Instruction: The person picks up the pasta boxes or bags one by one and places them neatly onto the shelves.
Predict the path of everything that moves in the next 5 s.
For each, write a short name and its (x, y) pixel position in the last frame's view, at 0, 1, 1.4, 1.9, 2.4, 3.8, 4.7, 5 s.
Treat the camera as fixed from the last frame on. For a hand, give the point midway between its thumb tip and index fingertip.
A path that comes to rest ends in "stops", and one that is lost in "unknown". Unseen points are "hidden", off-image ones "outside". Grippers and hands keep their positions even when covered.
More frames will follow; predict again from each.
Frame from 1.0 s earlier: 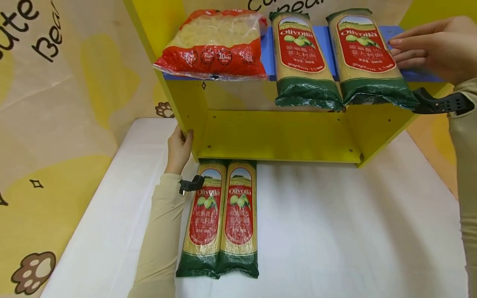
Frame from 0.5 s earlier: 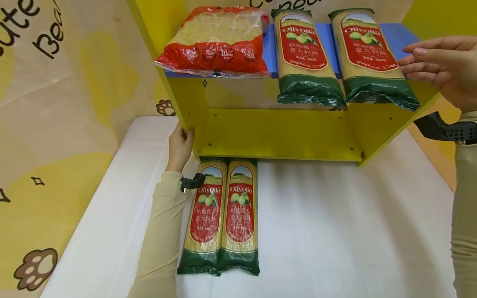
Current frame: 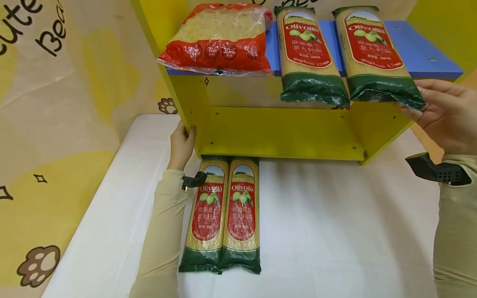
right hand: (409, 87) (334, 166) (312, 181) (294, 194) (283, 197) (261, 203) (254, 205) (251, 209)

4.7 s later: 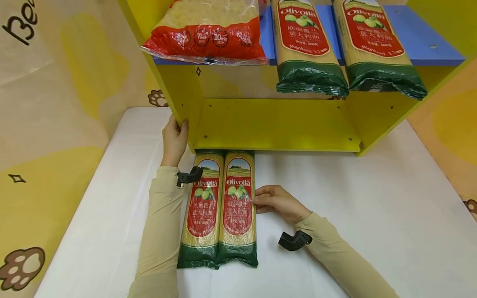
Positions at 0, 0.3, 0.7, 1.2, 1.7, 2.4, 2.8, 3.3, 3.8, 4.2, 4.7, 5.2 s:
green and red spaghetti bag: (238, 208) (238, 208) (238, 208) (238, 208) (238, 211) (241, 218) (250, 219) (256, 207) (259, 191) (259, 168) (262, 151) (259, 138)
right hand: (250, 200) (246, 204) (244, 205) (245, 204) (244, 207) (244, 215) (251, 213) (259, 202) (263, 185) (264, 164) (266, 145) (265, 135)

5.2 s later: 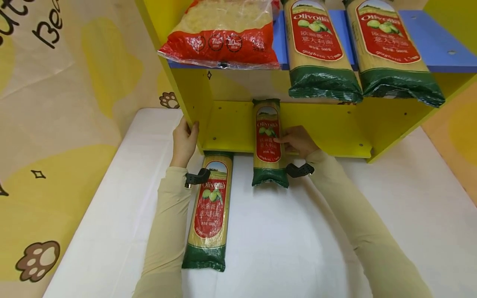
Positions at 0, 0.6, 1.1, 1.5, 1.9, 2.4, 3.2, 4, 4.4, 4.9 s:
right hand: (274, 138) (270, 132) (271, 134) (276, 139) (279, 148) (283, 165) (270, 188) (239, 205) (232, 208) (224, 210)

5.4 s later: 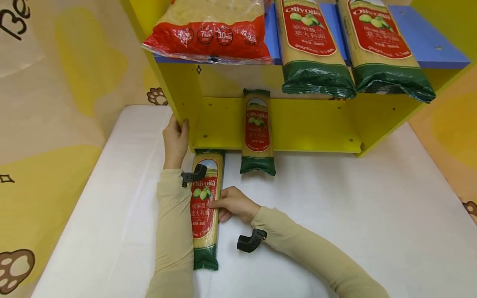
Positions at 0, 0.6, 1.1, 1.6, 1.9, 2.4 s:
green and red spaghetti bag: (202, 209) (208, 216) (216, 229) (231, 217) (255, 201) hidden
right hand: (206, 207) (209, 216) (219, 226) (235, 216) (258, 199) unknown

